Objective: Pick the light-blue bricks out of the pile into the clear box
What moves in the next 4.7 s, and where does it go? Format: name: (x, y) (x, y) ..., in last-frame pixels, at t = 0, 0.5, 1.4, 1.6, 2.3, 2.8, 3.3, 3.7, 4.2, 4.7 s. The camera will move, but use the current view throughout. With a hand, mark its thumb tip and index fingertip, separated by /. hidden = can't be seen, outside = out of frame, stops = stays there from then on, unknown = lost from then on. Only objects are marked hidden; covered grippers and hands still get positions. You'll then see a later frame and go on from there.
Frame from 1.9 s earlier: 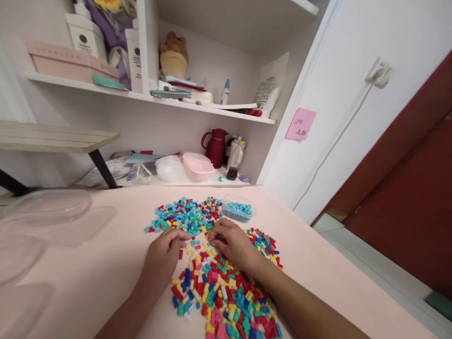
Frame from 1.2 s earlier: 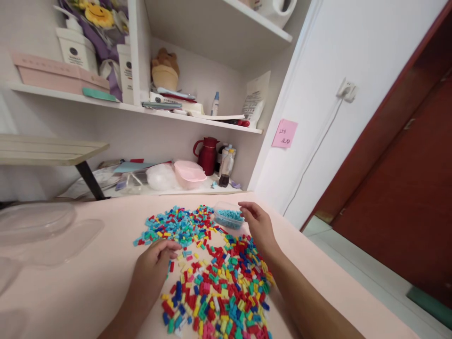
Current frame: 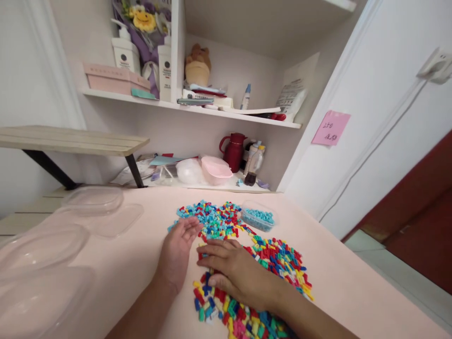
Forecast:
left hand: (185, 220)/(192, 221) (197, 231)/(200, 236) (202, 236)/(207, 243) stops
right hand: (211, 288)/(195, 270) (238, 241)/(231, 238) (236, 248)/(227, 238) (239, 249)/(229, 245) (238, 254)/(231, 251) (271, 211)/(270, 206) (250, 227)/(243, 226) (231, 250)/(225, 246) (236, 253)/(232, 251) (261, 219)/(260, 215)

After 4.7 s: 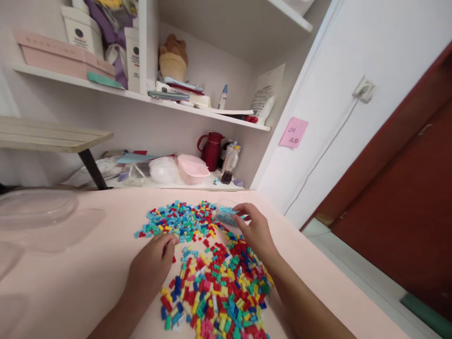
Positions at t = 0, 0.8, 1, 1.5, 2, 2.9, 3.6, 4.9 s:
right hand: (233, 217)/(233, 213) (199, 258)/(187, 250) (200, 256)/(187, 254) (202, 256)/(194, 245) (203, 256)/(196, 244) (205, 253)/(202, 255) (211, 252)/(209, 247) (243, 229)/(239, 227)

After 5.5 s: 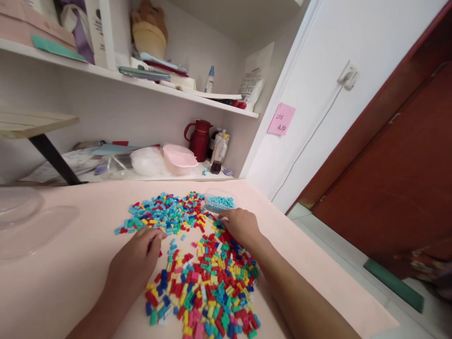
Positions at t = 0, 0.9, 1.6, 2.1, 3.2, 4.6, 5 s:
left hand: (158, 235)/(166, 239) (157, 236)/(165, 242) (155, 237)/(165, 243) (162, 242)/(170, 245) (172, 251)/(179, 245) (169, 250)/(175, 249) (170, 252)/(177, 249)
right hand: (225, 220)/(220, 218) (234, 197)/(228, 194) (188, 252)/(169, 254) (197, 236)/(187, 232) (203, 243)/(190, 238) (194, 244)/(180, 243) (195, 242)/(186, 242)

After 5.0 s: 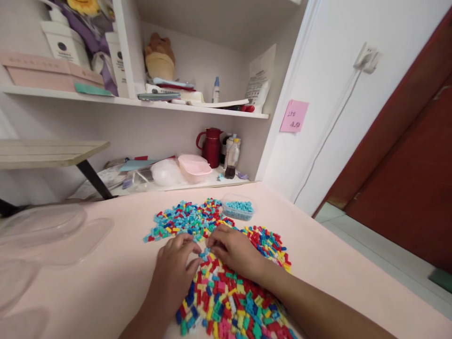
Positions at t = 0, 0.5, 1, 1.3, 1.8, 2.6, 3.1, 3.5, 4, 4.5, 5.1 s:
light-blue brick: hidden hidden hidden hidden (205, 248) (205, 248) (205, 248) (205, 248) (209, 244) (214, 239) hidden
left hand: (194, 258)/(200, 255) (194, 256)/(199, 255) (197, 260)/(201, 254) (194, 257)/(199, 255) (188, 252)/(194, 253) (175, 257)/(190, 259) (177, 247)/(187, 253) (177, 249)/(188, 253) (177, 252)/(190, 255) (177, 250)/(189, 254) (179, 249)/(189, 253)
right hand: (217, 249)/(209, 249) (218, 249)/(209, 249) (214, 251)/(202, 250) (215, 251)/(205, 250) (217, 251)/(210, 251) (216, 250)/(211, 250) (248, 203)/(244, 201) (241, 211)/(234, 209) (211, 252)/(199, 251) (219, 240)/(213, 239) (252, 202)/(246, 192)

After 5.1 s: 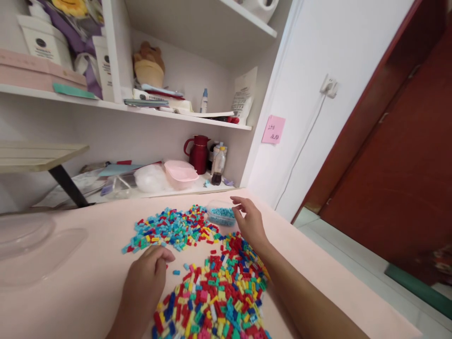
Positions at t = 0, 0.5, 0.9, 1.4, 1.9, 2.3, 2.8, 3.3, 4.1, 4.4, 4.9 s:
light-blue brick: (186, 266) (185, 268) (185, 270) (193, 255) hidden hidden hidden hidden hidden hidden hidden
left hand: (160, 259)/(171, 263) (156, 261)/(169, 262) (141, 258)/(153, 254) (144, 258)/(154, 253) (174, 263)/(182, 271) (174, 264)/(183, 272) (173, 265)/(183, 273) (171, 258)/(181, 251) (173, 262)/(188, 254) (173, 261)/(188, 252) (169, 268)/(189, 258)
right hand: (234, 209)/(230, 200) (182, 274)/(174, 265) (188, 269)/(181, 275) (198, 253)/(195, 256) (236, 206)/(233, 196) (214, 238)/(210, 239) (215, 237)/(208, 237) (202, 254)/(193, 249) (202, 251)/(192, 248) (204, 251)/(195, 255) (199, 253)/(189, 250)

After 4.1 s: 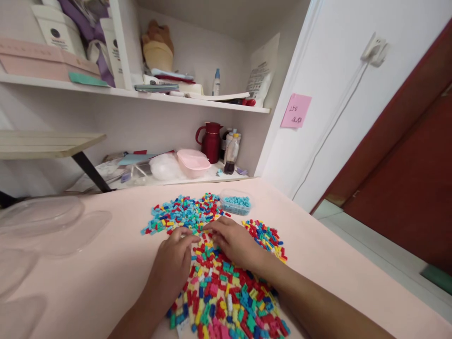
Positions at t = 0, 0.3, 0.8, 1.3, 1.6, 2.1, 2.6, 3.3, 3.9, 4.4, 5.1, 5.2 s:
light-blue brick: hidden hidden hidden hidden (203, 244) (205, 245) (215, 222) hidden hidden hidden hidden hidden
light-blue brick: hidden hidden hidden hidden hidden hidden hidden hidden hidden hidden (200, 248) (203, 239)
left hand: (187, 244)/(201, 238) (187, 244)/(201, 236) (184, 250)/(202, 242) (184, 250)/(204, 242) (184, 250)/(202, 243) (184, 247)/(198, 242) (184, 245)/(198, 244) (186, 244)/(198, 245) (179, 244)/(191, 244) (183, 243)/(194, 243) (182, 248)/(193, 253) (180, 246)/(191, 253)
right hand: (215, 236)/(205, 233) (218, 236)/(208, 240) (212, 238)/(202, 234) (208, 242)/(202, 237) (208, 246)/(200, 243) (207, 248)/(199, 244) (219, 220)/(217, 222) (220, 220)/(214, 223) (206, 249)/(195, 250) (204, 247)/(199, 249) (207, 245)/(200, 248) (212, 236)/(206, 238)

